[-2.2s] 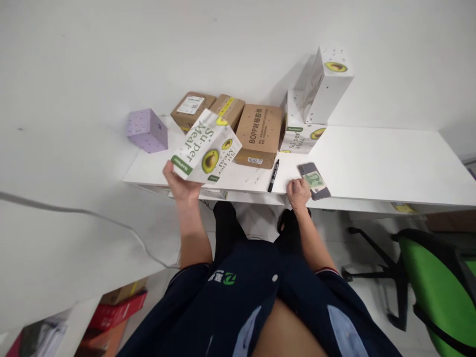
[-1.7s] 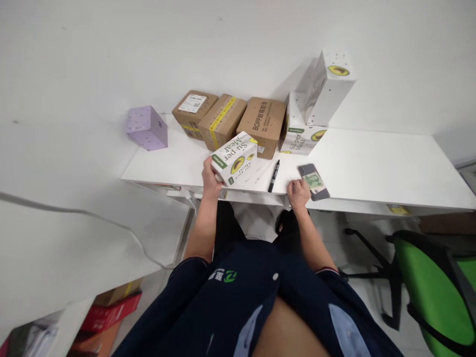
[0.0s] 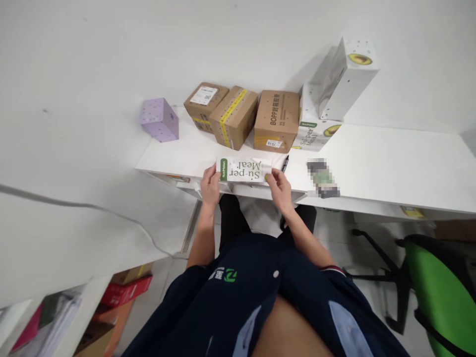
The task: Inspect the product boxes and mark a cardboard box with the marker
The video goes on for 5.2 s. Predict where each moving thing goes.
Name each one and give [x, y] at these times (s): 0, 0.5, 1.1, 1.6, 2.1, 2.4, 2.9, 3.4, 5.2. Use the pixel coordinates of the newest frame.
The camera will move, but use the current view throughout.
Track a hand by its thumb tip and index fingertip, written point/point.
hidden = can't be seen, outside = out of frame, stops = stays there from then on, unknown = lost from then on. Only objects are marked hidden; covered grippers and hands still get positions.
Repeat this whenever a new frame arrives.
white Super Meal avocado box: [244, 170] [252, 164] [252, 167] [254, 177] [257, 174] [260, 168] stops
black marker: [285, 164] [285, 164] [285, 164] [285, 164] [285, 164] [285, 164] [285, 164] [285, 164] [308, 166]
left hand: [218, 172]/[219, 164] [261, 185]/[261, 174] [253, 178]/[245, 163] [237, 191]/[228, 174] [228, 174]/[234, 177] [225, 172]/[235, 172] [231, 174]/[235, 179] [229, 172]/[238, 183] [254, 178]/[248, 170]
right hand: [269, 174]/[268, 171] [270, 188]/[259, 191] [270, 183]/[266, 189] [268, 195]/[272, 192] [281, 191]/[285, 183] [280, 187]/[281, 177] [269, 183]/[271, 167] [273, 171]/[277, 154] [300, 162]/[301, 159]

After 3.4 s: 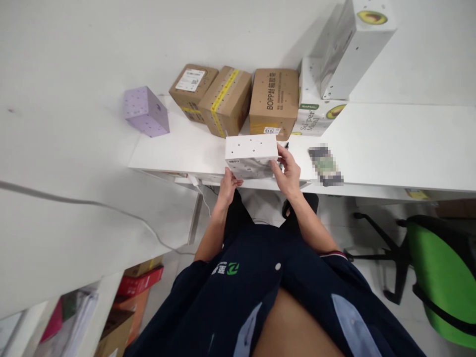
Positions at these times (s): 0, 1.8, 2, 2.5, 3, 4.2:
black marker: [286, 146] [310, 154] [270, 153] [263, 154] [261, 153] [275, 161]
left hand: [225, 165]/[236, 176] [252, 170]/[245, 161] [251, 169]/[245, 160] [249, 170]/[243, 160] [249, 169]/[243, 161] [248, 165]/[243, 157]
right hand: [272, 162]/[275, 143] [300, 149]/[301, 146] [262, 150]/[263, 151] [254, 155]/[255, 157] [253, 154]/[255, 157] [315, 174]/[329, 161]

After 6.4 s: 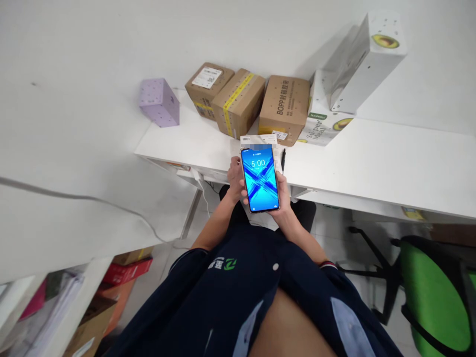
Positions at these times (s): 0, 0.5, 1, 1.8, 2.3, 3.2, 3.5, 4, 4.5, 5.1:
white Super Meal avocado box: hidden [255, 148] [261, 156] [157, 144] [144, 111] stops
long cardboard box with yellow tape: [238, 102] [238, 102] [238, 102] [238, 102] [238, 102] [220, 141] [241, 158] [249, 159] [248, 148] [258, 143]
smartphone with green-patterned back: [260, 178] [270, 179] [339, 172] stops
right hand: [275, 168]/[250, 172] [284, 171]/[263, 172] [329, 178]/[343, 169] [327, 178]/[339, 173] [327, 179]/[339, 173] [328, 177]/[341, 171] [297, 171]/[301, 158] [275, 171]/[279, 158] [283, 165]/[286, 155] [295, 166]/[290, 153]

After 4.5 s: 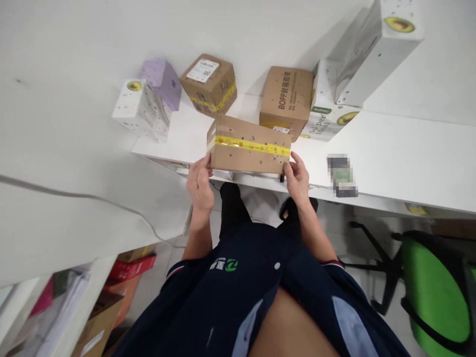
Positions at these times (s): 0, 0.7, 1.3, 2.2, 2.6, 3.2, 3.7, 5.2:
long cardboard box with yellow tape: [249, 147] [259, 141] [254, 145] [245, 153] [250, 156] [249, 148] [245, 138] [253, 137]
black marker: [282, 178] [282, 178] [282, 178] [282, 178] [282, 178] [282, 178] [282, 178] [305, 123]
left hand: [203, 168]/[209, 155] [259, 170]/[258, 154] [250, 171]/[246, 153] [218, 158]/[211, 149] [220, 161]/[214, 151] [224, 168]/[219, 151] [259, 161]/[258, 145] [257, 156]/[243, 147]
right hand: [285, 164]/[288, 152] [298, 164]/[292, 150] [286, 168]/[280, 157] [270, 186]/[275, 168] [280, 176]/[284, 160] [281, 173]/[281, 163] [269, 175]/[265, 177] [299, 114]/[290, 111]

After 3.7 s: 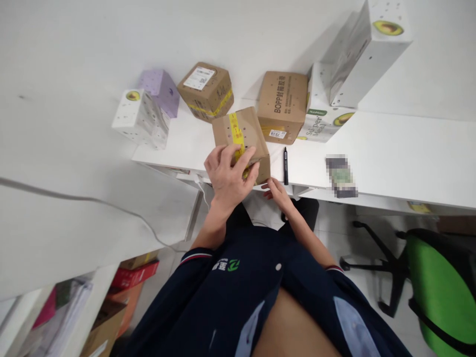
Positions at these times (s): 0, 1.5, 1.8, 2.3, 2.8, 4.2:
black marker: [285, 166] [298, 129] [280, 115] [278, 116] [277, 115] [288, 161]
left hand: [256, 165]/[255, 150] [255, 161]/[241, 152] stops
right hand: [268, 178]/[264, 180] [292, 121]/[283, 117] [252, 120]/[254, 124] [250, 124]/[254, 133] [249, 124]/[254, 134] [331, 183]/[347, 174]

